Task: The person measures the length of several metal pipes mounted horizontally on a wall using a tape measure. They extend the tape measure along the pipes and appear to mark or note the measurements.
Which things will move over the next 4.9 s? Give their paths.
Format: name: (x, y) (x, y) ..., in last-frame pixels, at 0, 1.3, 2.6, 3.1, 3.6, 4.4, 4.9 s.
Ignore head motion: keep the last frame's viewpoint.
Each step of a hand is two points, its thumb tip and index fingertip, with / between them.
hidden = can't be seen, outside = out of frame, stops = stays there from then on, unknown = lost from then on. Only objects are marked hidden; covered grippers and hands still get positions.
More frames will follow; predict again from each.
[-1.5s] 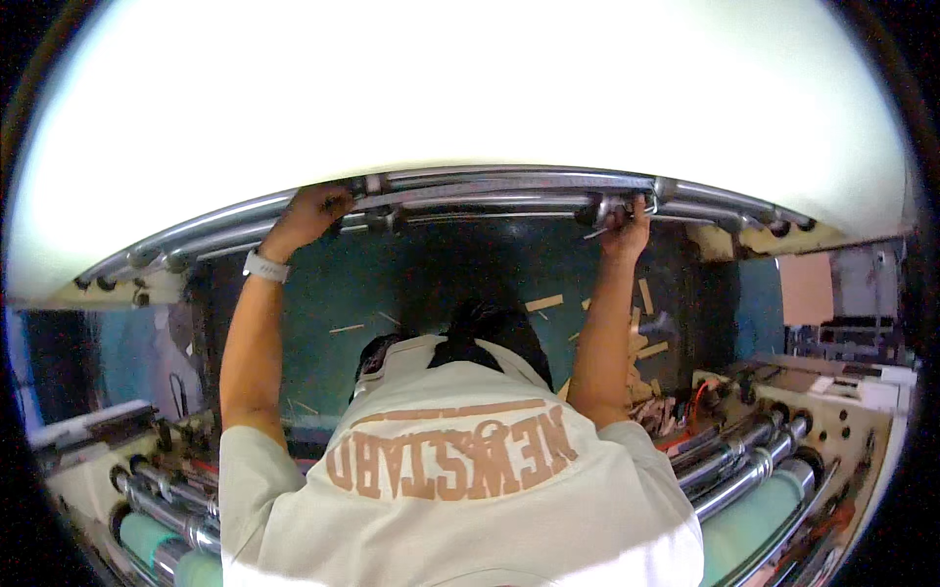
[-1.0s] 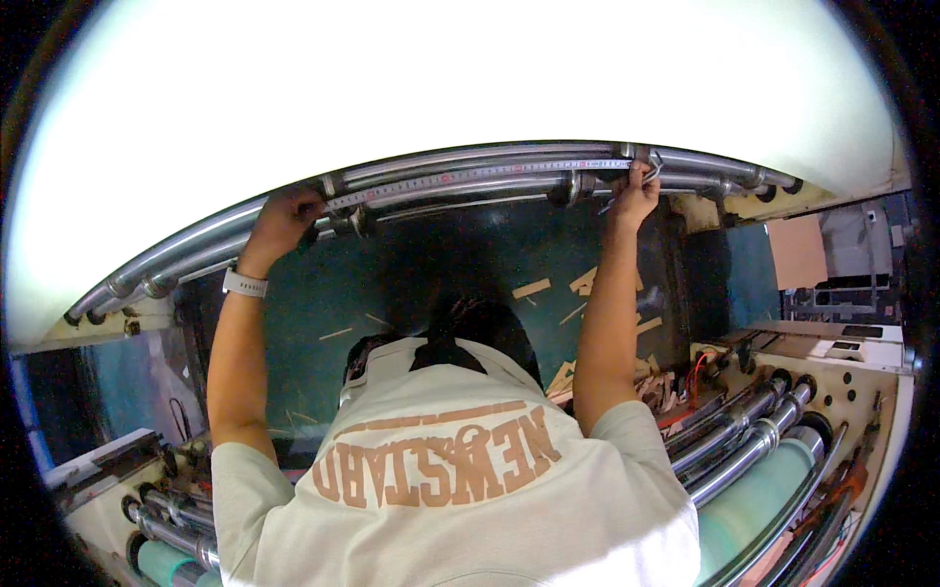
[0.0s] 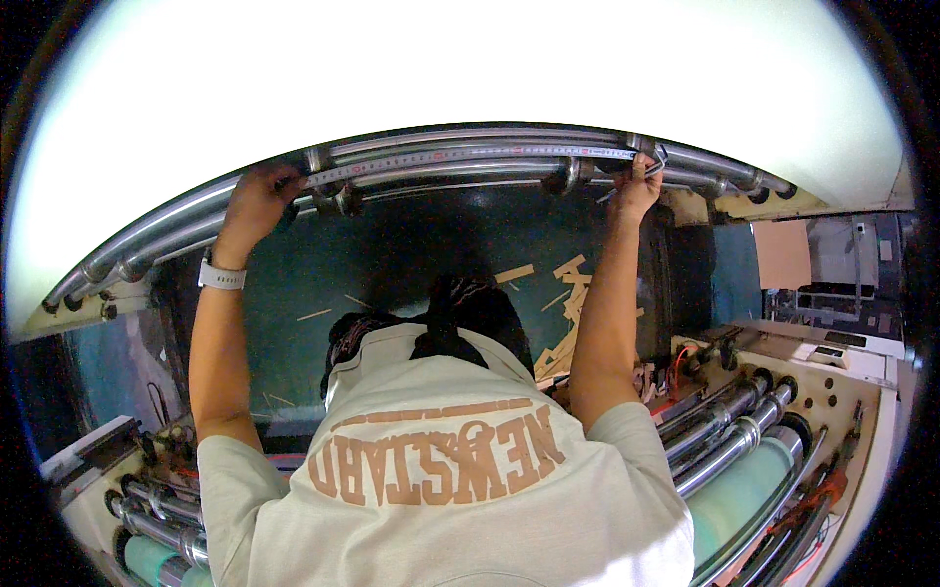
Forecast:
tape measure with green case: (463, 154) (486, 152) (484, 146) (476, 172) stops
metal hex keys: (637, 175) (636, 170) (663, 181) (620, 208) (612, 200) (609, 201) (603, 203)
right hand: (641, 154)/(641, 162) (635, 155)/(634, 161) (660, 165)/(659, 161) (644, 181)/(630, 190) (636, 180)/(612, 179) stops

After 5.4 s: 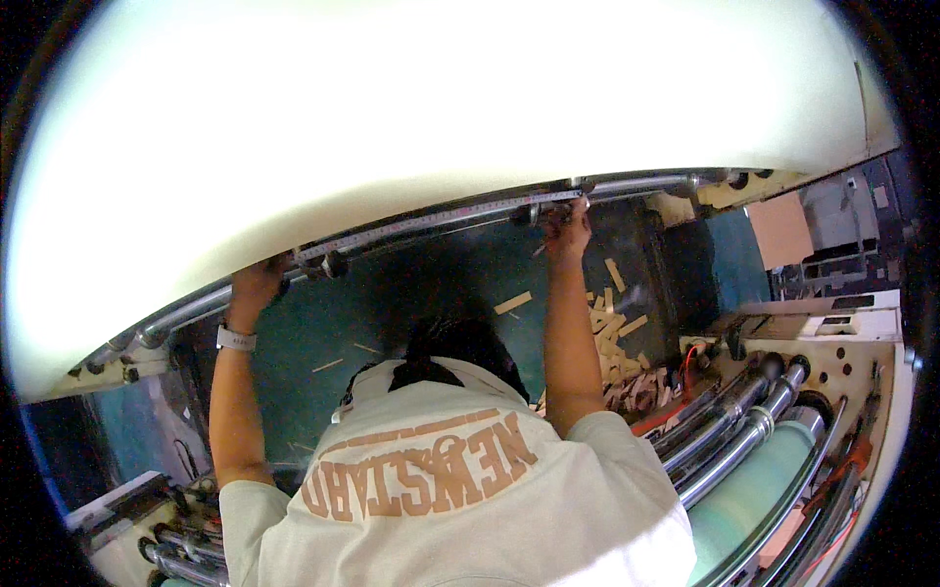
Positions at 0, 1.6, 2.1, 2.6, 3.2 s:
metal hex keys: (555, 232) (599, 199) (559, 232) (550, 223) (547, 225)
right hand: (584, 198)/(571, 204) (598, 181)/(602, 178) (578, 198)/(573, 199) (574, 192)/(555, 196) (576, 189)/(559, 193)

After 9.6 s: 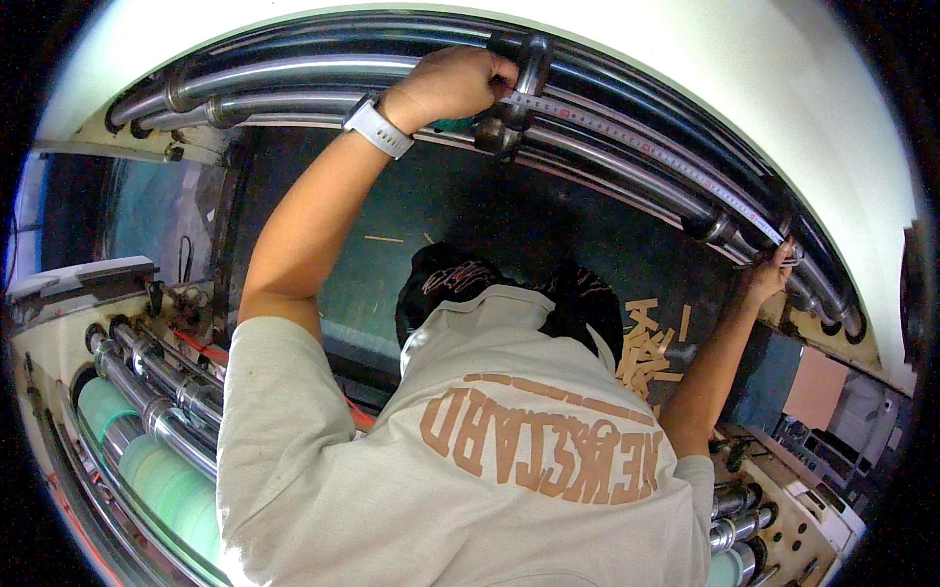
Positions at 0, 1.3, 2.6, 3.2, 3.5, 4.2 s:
tape measure with green case: (655, 150) (656, 152) (671, 181) (670, 183) (658, 160) (656, 147)
metal hex keys: (770, 263) (771, 262) (737, 262) (747, 257) (760, 259) (757, 256)
left hand: (503, 92)/(512, 87) (502, 91)/(509, 88) (536, 134)/(532, 129) (535, 146)/(525, 136) (501, 108)/(497, 101) (504, 103)/(501, 93)
right hand: (787, 244)/(788, 237) (786, 243)/(787, 236) (782, 250)/(770, 246) (779, 237)/(771, 231) stops

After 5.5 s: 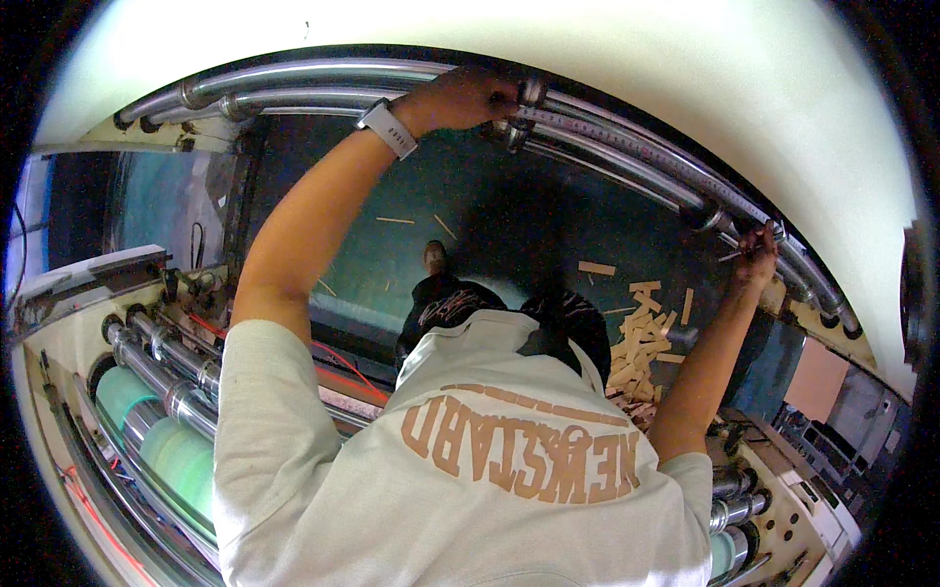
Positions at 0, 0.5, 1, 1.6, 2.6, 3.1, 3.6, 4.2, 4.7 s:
left hand: (513, 110)/(512, 103) (508, 98)/(505, 93) (520, 97)/(512, 86) (523, 98)/(512, 88) (526, 94)/(513, 88) stops

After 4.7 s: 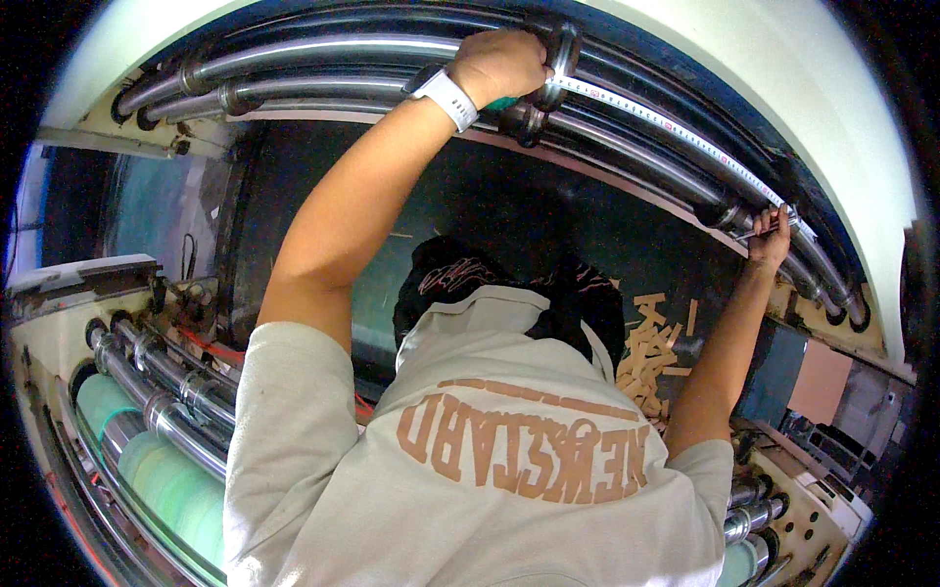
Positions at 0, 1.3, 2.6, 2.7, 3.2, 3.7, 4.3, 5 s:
tape measure with green case: (673, 128) (671, 127) (673, 127) (671, 126) (665, 133) (681, 147) (683, 150) (702, 155)
right hand: (786, 206)/(777, 211) (785, 205)/(776, 211) (786, 205)/(777, 212) (785, 205)/(777, 212) (776, 209)/(769, 213) (767, 207)/(757, 212) (767, 217)/(756, 213) (784, 227)/(777, 232)

